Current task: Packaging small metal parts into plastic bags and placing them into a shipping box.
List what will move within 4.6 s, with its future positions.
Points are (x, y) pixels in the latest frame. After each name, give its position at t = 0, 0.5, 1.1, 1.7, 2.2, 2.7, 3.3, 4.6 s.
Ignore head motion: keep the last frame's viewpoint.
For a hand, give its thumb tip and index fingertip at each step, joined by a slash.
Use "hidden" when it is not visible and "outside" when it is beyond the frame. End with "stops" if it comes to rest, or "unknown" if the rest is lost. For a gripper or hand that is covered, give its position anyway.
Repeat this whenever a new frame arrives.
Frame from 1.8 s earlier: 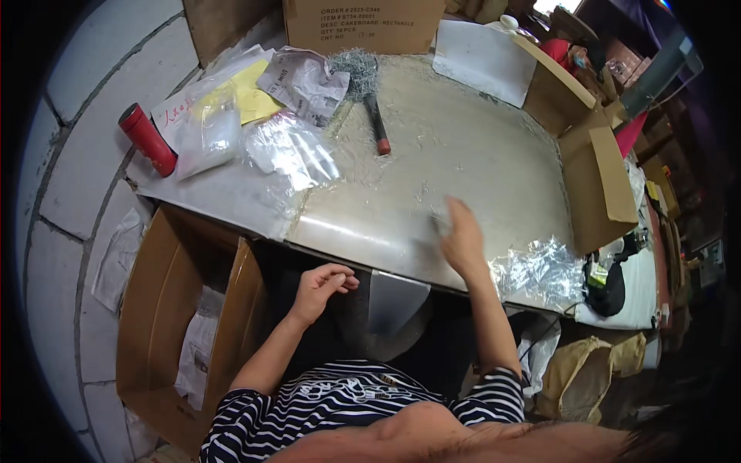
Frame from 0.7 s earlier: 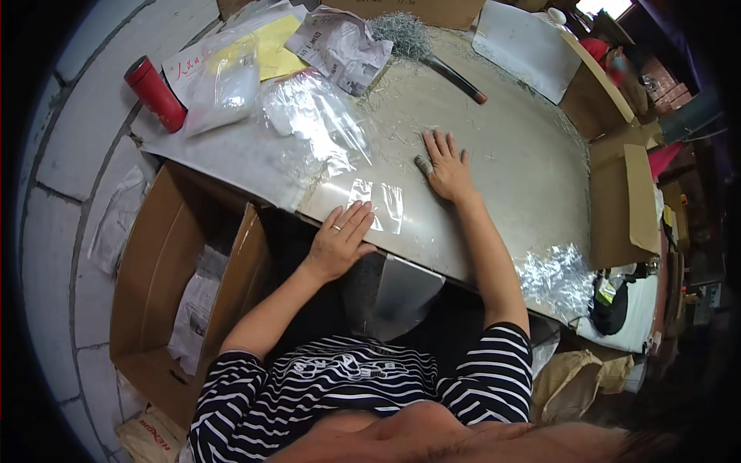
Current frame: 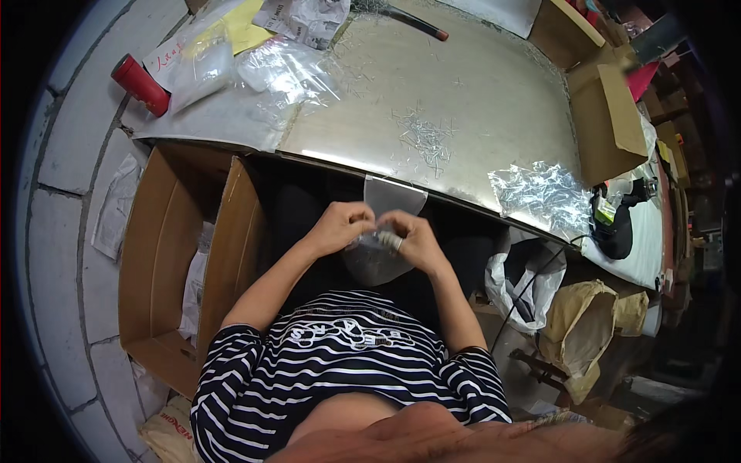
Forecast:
small clear plastic bag: (373, 241) (365, 239) (365, 253) (371, 262) (367, 272) (458, 205) (505, 189) hidden
batch of loose metal pins: (425, 139) (425, 139) (385, 213) (371, 259) (369, 276) (458, 206) hidden hidden
left hand: (370, 228)/(369, 228) (370, 235)/(367, 220) (346, 210)/(369, 239) (376, 265)/(380, 249) (371, 251)/(380, 258) (350, 206)/(371, 210) (320, 142)/(327, 140) (366, 195)/(368, 196)
right hand: (381, 238)/(380, 226) (452, 173)/(449, 165) (418, 197)/(414, 180) (387, 259)/(375, 244) (394, 236)/(391, 224) (466, 198)/(471, 196) (432, 122)/(432, 96) (378, 193)/(380, 177)

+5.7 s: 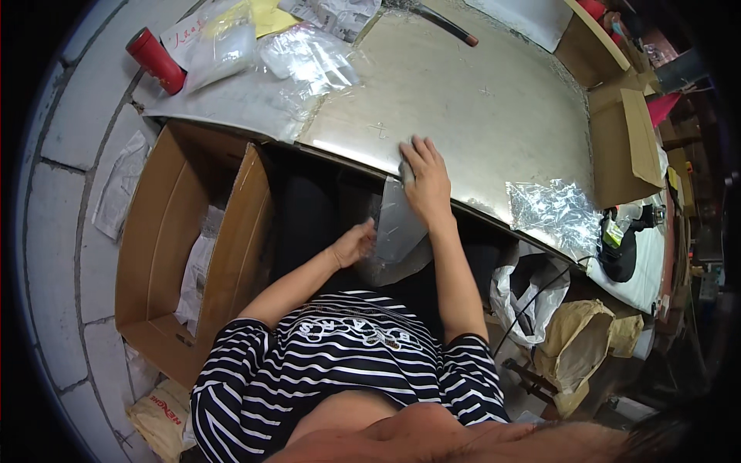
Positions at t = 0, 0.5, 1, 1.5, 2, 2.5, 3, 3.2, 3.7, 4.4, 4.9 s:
small clear plastic bag: (376, 247) (388, 255) (386, 254) (390, 260) (383, 273) (390, 249) (504, 202) (509, 202) (508, 199) hidden hidden
batch of loose metal pins: (399, 191) (390, 252) (391, 257) (389, 258) (381, 274) (392, 254) (511, 210) (521, 210) hidden hidden hidden
left hand: (368, 216)/(382, 238) (387, 258)/(396, 250) (388, 271)/(397, 254) (379, 275)/(397, 256) (388, 270)/(394, 271) (391, 213)/(410, 224) (427, 218)/(433, 215) (499, 217)/(510, 186) (505, 186)/(511, 163) (579, 178)/(575, 177) (595, 205)/(591, 207)
right hand: (408, 165)/(407, 145) (427, 240)/(422, 223) (369, 169)/(365, 151) (424, 241)/(409, 222) (399, 258)/(392, 245) (400, 233)/(401, 230) (518, 204)/(523, 208) (538, 219)/(544, 213) (568, 264)/(578, 262) (577, 257)/(584, 257) (590, 237)/(588, 239)

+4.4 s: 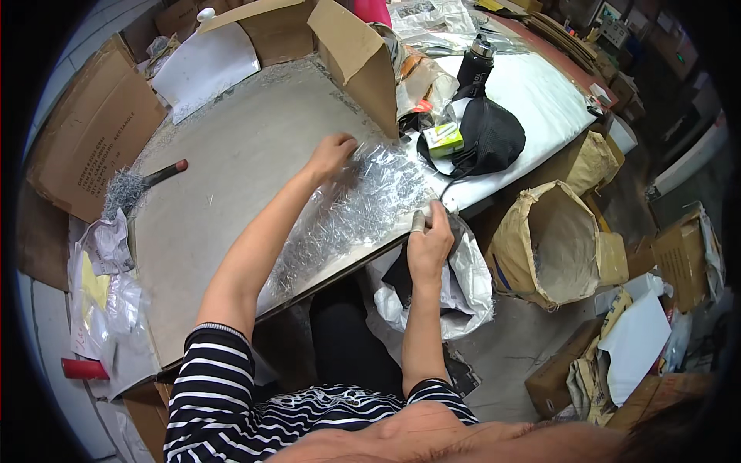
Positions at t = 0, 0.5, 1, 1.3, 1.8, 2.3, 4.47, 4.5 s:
bunch of clear bags filled with pins: (353, 211) (358, 210) (353, 216) (338, 219) (318, 231) (261, 273) (225, 415) (222, 417)
left hand: (352, 143)/(353, 144) (392, 142)/(392, 148) (393, 149)/(394, 153) (292, 207)/(273, 167) (340, 271)/(286, 224) (280, 301)/(238, 260) (263, 426)/(247, 429) (263, 427)/(246, 431)
right hand: (422, 213)/(433, 199) (422, 173)/(427, 173) (409, 154)/(418, 146) (396, 160)/(409, 147) (316, 209)/(332, 173) (263, 257)/(254, 250) (208, 404)/(211, 401) (203, 405)/(206, 402)

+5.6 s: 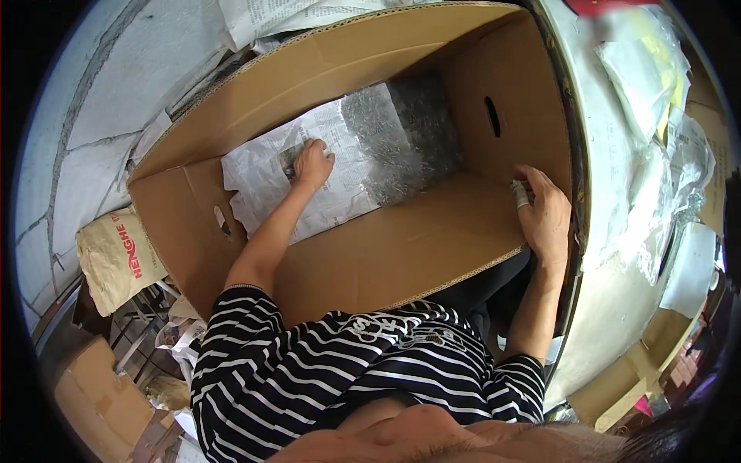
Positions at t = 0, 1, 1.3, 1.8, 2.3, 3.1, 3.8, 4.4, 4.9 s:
flat newspaper sheet with photo: (301, 171) (300, 175) (301, 175) (303, 177) (302, 175) (303, 173) (366, 210) stops
left hand: (330, 153)/(323, 149) (309, 175)/(303, 175) (301, 169)/(292, 168) (300, 168)/(289, 151) (315, 181)/(311, 154) (323, 149)/(315, 150) (362, 111)/(362, 110) (602, 310)/(613, 302) (585, 313)/(596, 308)
right hand: (524, 184)/(522, 167) (529, 182)/(526, 168) (529, 184)/(528, 169) (531, 182)/(529, 166) (532, 184)/(530, 167) (530, 182)/(530, 167) (521, 168)/(524, 153) (522, 357)/(529, 349) (558, 343)/(568, 338)

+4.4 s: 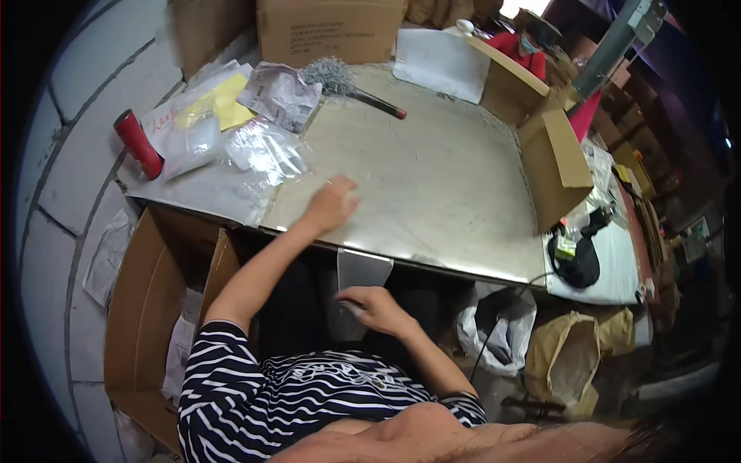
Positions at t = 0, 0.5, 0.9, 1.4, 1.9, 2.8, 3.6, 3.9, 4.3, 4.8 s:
metal-handled magnet covered in pins: (351, 90) (351, 90) (351, 90) (344, 98) (424, 164) (449, 182) (450, 184) (453, 184) (457, 199) (490, 136)
crumpled newspaper piece: (280, 95) (280, 95) (280, 95) (280, 95) (280, 95) (337, 123) (375, 165) (378, 164) (371, 163) (402, 87)
left hand: (355, 201)/(352, 187) (363, 220)/(366, 205) (365, 225)/(365, 206) (372, 227)/(372, 209) (343, 192)/(351, 183) (334, 137)/(333, 124) (386, 171)/(387, 147) (388, 183)/(388, 154) (382, 162)/(377, 146) (408, 90)/(406, 80)
right hand: (349, 304)/(340, 294) (377, 257)/(374, 244) (394, 223)/(381, 214) (373, 125)/(377, 118) (478, 218)/(473, 200) (473, 234)/(479, 227) (475, 237)/(480, 228) (468, 237)/(473, 234) (463, 250)/(461, 247) (476, 187)/(475, 186)

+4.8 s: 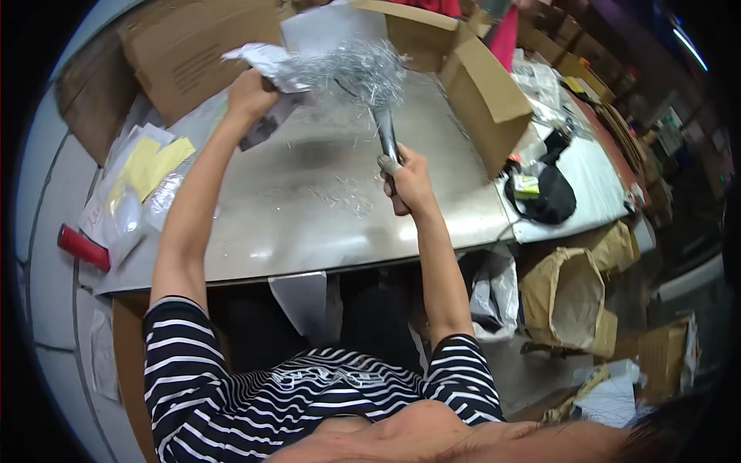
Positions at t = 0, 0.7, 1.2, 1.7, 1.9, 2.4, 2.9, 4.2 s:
metal-handled magnet covered in pins: (376, 98) (367, 72) (358, 61) (325, 72) (319, 72) (322, 85) (384, 86) (208, 11)
crumpled newspaper piece: (270, 87) (294, 32) outside (260, 22) (252, 27) outside (300, 31) (121, 157)
left hand: (274, 89)/(271, 79) (294, 41)/(287, 29) (302, 17)/(291, 2) (273, 32)/(267, 14) (265, 39)/(258, 24) (318, 9)/outside (298, 24)/(292, 20) (123, 156)/(120, 147)
right hand: (378, 163)/(377, 162) (375, 135)/(376, 138) (373, 120)/(376, 124) (354, 119)/(359, 124) (348, 120)/(352, 125) (350, 139)/(348, 143) (406, 129)/(402, 133) outside/(253, 10)

